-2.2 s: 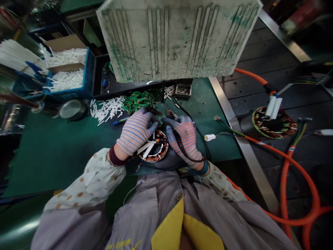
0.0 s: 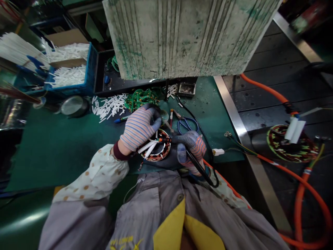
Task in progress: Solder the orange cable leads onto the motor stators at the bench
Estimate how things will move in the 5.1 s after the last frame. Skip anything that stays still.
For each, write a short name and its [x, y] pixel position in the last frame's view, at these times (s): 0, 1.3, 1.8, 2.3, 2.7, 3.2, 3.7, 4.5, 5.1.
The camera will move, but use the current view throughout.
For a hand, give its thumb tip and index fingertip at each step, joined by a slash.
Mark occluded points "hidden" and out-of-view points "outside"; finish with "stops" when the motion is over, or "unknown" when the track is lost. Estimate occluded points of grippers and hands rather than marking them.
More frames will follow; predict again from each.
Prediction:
black soldering iron: [182, 146] [183, 147] [183, 146] [183, 146] [196, 144] [201, 94] [184, 93] [182, 104] [182, 104]
right hand: [178, 144]/[172, 142] [177, 146]/[172, 144] [178, 143]/[171, 141] [178, 144]/[172, 142] [192, 140]/[184, 140] [198, 84]/[196, 84] [180, 88]/[181, 83] [177, 128]/[180, 118] [183, 127]/[181, 118]

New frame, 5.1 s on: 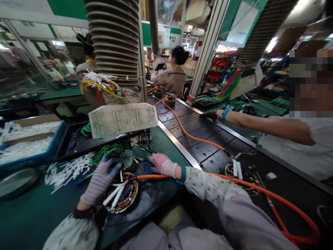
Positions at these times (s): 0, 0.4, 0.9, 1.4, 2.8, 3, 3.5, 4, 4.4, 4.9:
left hand: [122, 163]/[122, 165] [122, 169]/[119, 167] [121, 172]/[118, 165] [120, 173]/[117, 171] [120, 170]/[120, 167] [121, 171]/[119, 168] [121, 171]/[118, 169] [123, 171]/[116, 173] [123, 170]/[116, 172] [119, 170]/[115, 172]
right hand: [152, 169]/[149, 162] [151, 170]/[149, 161] [151, 169]/[150, 162] [151, 169]/[150, 163] [153, 174]/[150, 165] [153, 173]/[150, 165] [154, 174]/[151, 167] [151, 171]/[150, 164] [145, 169]/[143, 156] [144, 170]/[144, 161]

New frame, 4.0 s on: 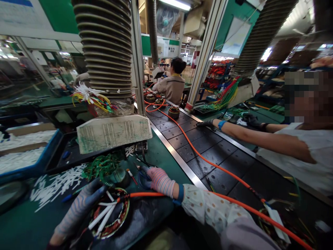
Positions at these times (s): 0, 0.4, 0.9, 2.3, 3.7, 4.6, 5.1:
motor stator with white sleeves and orange cable: [110, 214] [110, 214] [110, 214] [110, 214] [110, 214] [122, 218] [128, 224]
blue-handled scissors: [143, 176] [141, 174] [140, 175] [144, 171] [143, 174] [135, 178] [135, 178]
blue pen: [72, 195] [72, 195] [72, 195] [72, 195] [72, 195] [90, 191] [104, 205]
left hand: [113, 188]/[107, 189] [113, 187]/[107, 188] [110, 185]/[106, 187] [112, 186]/[115, 184] [111, 187]/[113, 188] [86, 198]/[86, 193] [107, 207]/[115, 200]
right hand: [146, 184]/[145, 175] [140, 182]/[138, 167] [139, 183]/[140, 172] [143, 177]/[139, 167] [143, 178]/[141, 169] [128, 234]/[118, 232] [134, 238]/[120, 238]

